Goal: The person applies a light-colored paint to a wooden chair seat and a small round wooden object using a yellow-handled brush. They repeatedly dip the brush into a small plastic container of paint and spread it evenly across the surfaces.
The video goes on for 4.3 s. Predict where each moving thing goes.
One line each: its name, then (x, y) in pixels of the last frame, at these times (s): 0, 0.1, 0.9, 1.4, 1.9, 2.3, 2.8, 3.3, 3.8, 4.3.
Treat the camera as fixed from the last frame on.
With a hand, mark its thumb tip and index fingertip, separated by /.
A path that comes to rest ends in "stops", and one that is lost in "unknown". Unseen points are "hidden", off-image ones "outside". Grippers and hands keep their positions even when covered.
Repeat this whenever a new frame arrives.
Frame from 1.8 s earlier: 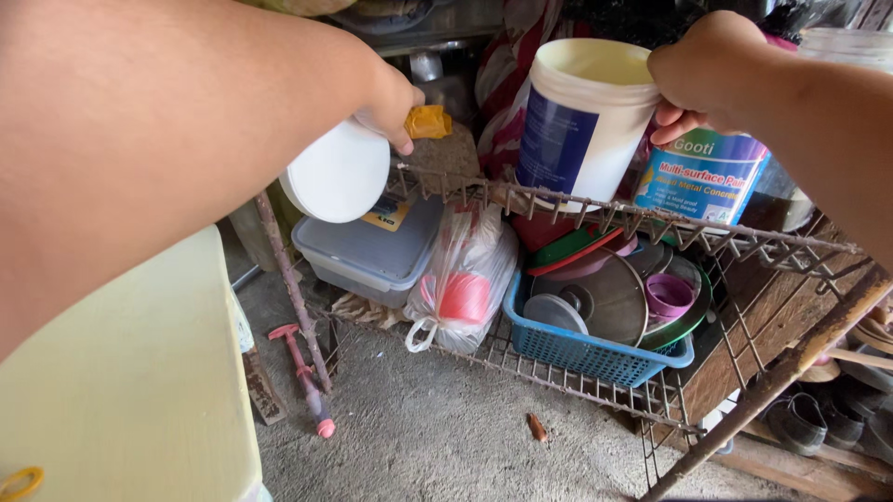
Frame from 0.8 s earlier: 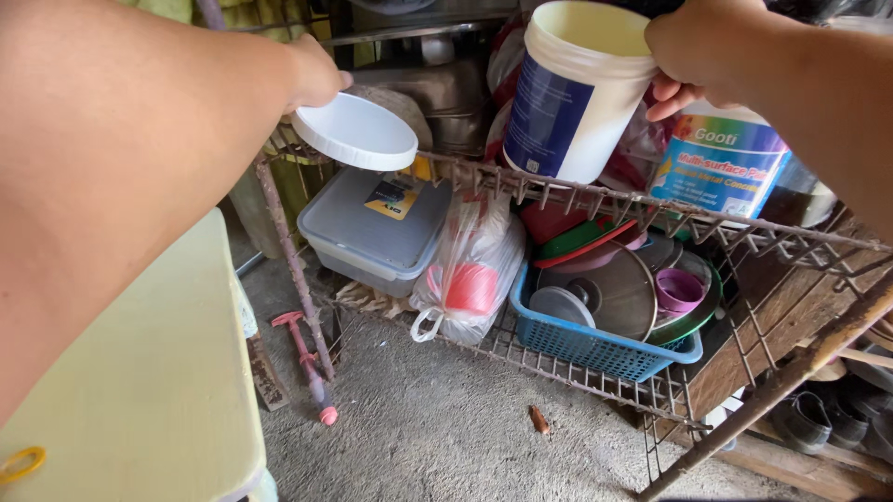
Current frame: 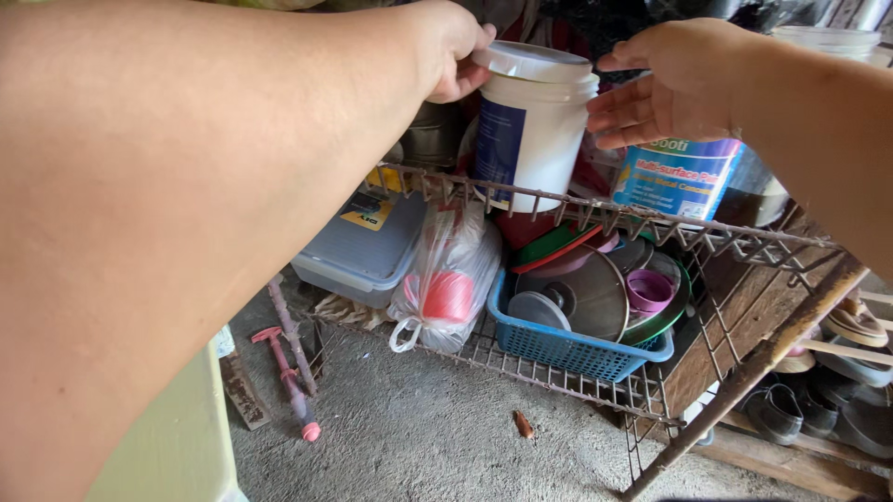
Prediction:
white plastic bucket lid: (532, 60) (535, 62) (497, 83) hidden hidden hidden hidden hidden hidden hidden
left hand: (487, 14)/(479, 35) (501, 34)/(492, 47) (309, 112)/(369, 132) outside unknown
right hand: (620, 50)/(604, 71) (617, 57)/(603, 74) (483, 117)/(476, 132) outside outside outside outside outside outside (11, 440)/(31, 460)

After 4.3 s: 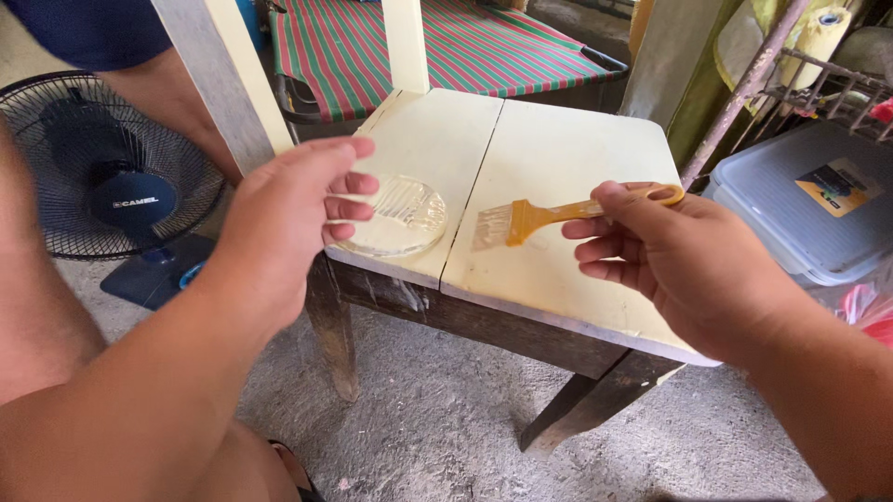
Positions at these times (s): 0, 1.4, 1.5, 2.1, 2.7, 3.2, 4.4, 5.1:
yellow-handled paintbrush: (561, 213) (508, 181) (494, 201) (521, 174) (545, 204) (533, 221) (503, 188) (506, 183)
left hand: (342, 152)/(371, 152) (333, 163)/(356, 162) (336, 163)/(359, 162) (342, 159)/(367, 159) (350, 159)/(372, 158) (340, 159)/(363, 159) (319, 162)/(342, 164) (371, 128)/(398, 134)
right hand: (613, 187)/(588, 209) (519, 136)/(515, 158) (503, 156)/(508, 183) (546, 167)/(533, 164) (562, 163)/(558, 185) (546, 241)/(531, 227) (499, 162)/(504, 188) (512, 211)/(501, 208)

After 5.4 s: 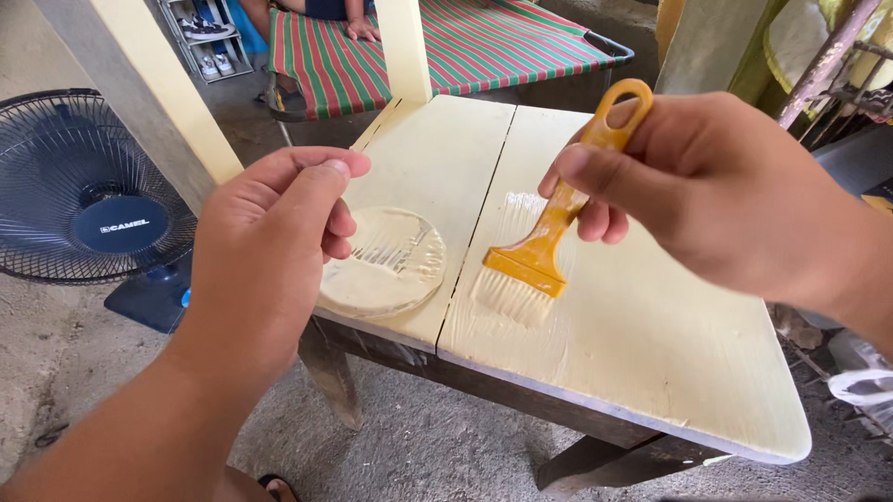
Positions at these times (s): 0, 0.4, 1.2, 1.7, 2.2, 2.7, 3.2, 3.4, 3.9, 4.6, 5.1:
yellow-handled paintbrush: (558, 212) (550, 151) (509, 374) (577, 170) (573, 65) (538, 177) (531, 275) (563, 229) (627, 202) (544, 227) (553, 198)
left hand: (338, 168)/(366, 168) (333, 182)/(367, 182) (316, 182)/(348, 186) (376, 210)/(407, 215) (369, 164)/(395, 175) (365, 155)/(394, 163) (429, 192)/(487, 240) (396, 173)/(539, 248) (262, 178)/(447, 214) (333, 242)/(343, 249) (343, 200)/(386, 198)
right hand: (567, 158)/(553, 190) (556, 118)/(551, 137) (533, 388)/(495, 347) (592, 136)/(586, 157) (573, 48)/(577, 55) (547, 179)/(534, 178) (539, 284)/(519, 273) (576, 215)/(558, 218) (726, 155)/(653, 179) (596, 196)/(573, 210) (618, 178)/(594, 186)

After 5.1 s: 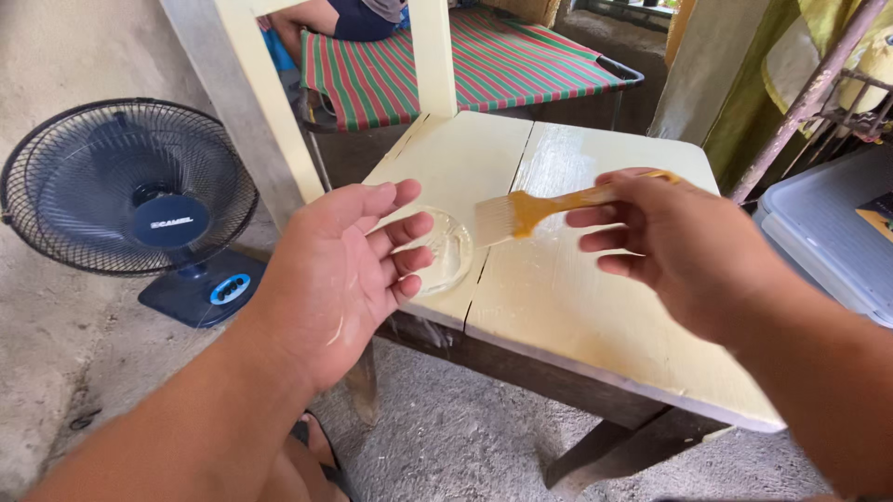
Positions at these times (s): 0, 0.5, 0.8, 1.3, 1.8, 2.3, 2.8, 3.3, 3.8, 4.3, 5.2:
yellow-handled paintbrush: (565, 204) (618, 159) (547, 169) (548, 161) (551, 95) (547, 118) (548, 121) (528, 266) (562, 224) (585, 165) (598, 246)
left hand: (384, 194)/(417, 196) (474, 218)/(471, 201) (418, 198)/(423, 195) (436, 218)/(438, 212) (499, 192)/(504, 190) (521, 179)/(520, 182) (501, 168)/(504, 171) (443, 158)/(452, 166) (443, 191)/(450, 192) (437, 210)/(445, 210) (456, 208)/(463, 205)
right hand: (624, 185)/(603, 193) (655, 108)/(642, 134) (558, 127)/(554, 145) (555, 118)/(553, 137) (554, 66)/(552, 74) (550, 108)/(552, 111) (553, 109)/(551, 106) (548, 283)/(539, 271) (592, 153)/(575, 185) (608, 115)/(594, 144) (623, 191)/(612, 215)

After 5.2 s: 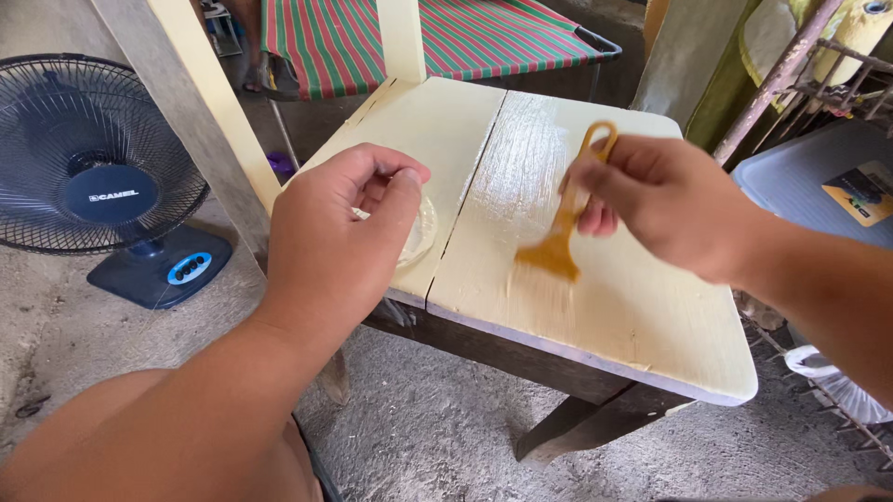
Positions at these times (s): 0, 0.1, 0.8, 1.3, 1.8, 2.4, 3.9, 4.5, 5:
yellow-handled paintbrush: (564, 223) (578, 155) (554, 195) (557, 132) (496, 300) (592, 157) (539, 66) (535, 158) (559, 183)
left hand: (412, 180)/(421, 178) (413, 182)/(424, 181) (407, 178)/(419, 176) (402, 179)/(414, 177) (403, 177)/(413, 174) (413, 177)/(421, 177) (453, 121)/(452, 128) (416, 111)/(416, 118) (393, 126)/(394, 130)
right hand: (589, 166)/(579, 191) (594, 111)/(585, 133) (593, 133)/(571, 163) (575, 86)/(562, 110) (516, 315)/(505, 303) (613, 110)/(604, 136) (550, 20)/(540, 30) (563, 130)/(554, 140) (591, 181)/(574, 178)

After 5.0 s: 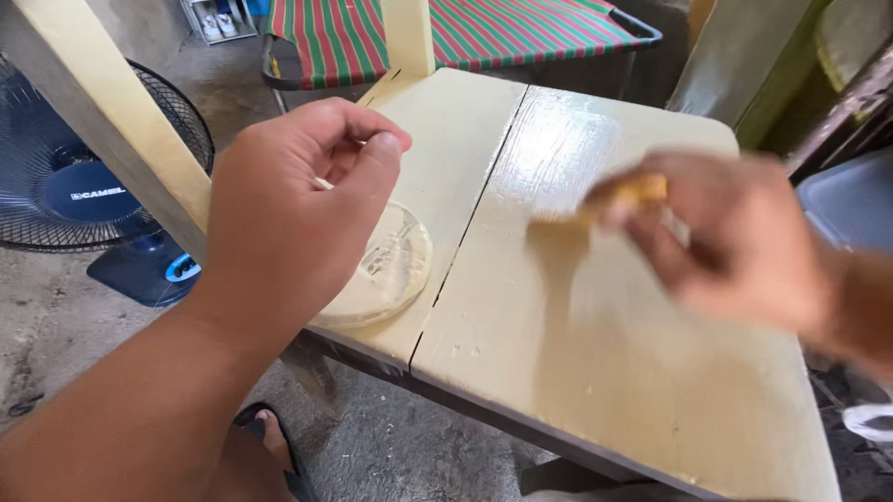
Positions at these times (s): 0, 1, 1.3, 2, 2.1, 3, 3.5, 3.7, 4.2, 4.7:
yellow-handled paintbrush: (589, 213) (621, 200) (525, 155) (448, 240) (443, 259) (777, 117) (648, 112) (649, 130) (651, 130) (670, 128)
left hand: (390, 144)/(394, 147) (258, 201)/(274, 206) (303, 255)/(287, 245) (391, 311)/(295, 232) (391, 311)/(291, 232) (583, 280)/(575, 262) (603, 210)/(600, 209) (598, 206)/(591, 205) (628, 245)/(622, 240) (868, 385)/(818, 365)
right hand: (628, 214)/(607, 208) (680, 161)/(641, 173) (554, 106)/(531, 122) (475, 229)/(463, 220) (466, 250)/(453, 238) (855, 74)/(799, 110) (646, 103)/(656, 104) (657, 103)/(667, 123) (651, 121)/(658, 127) (672, 131)/(672, 131)

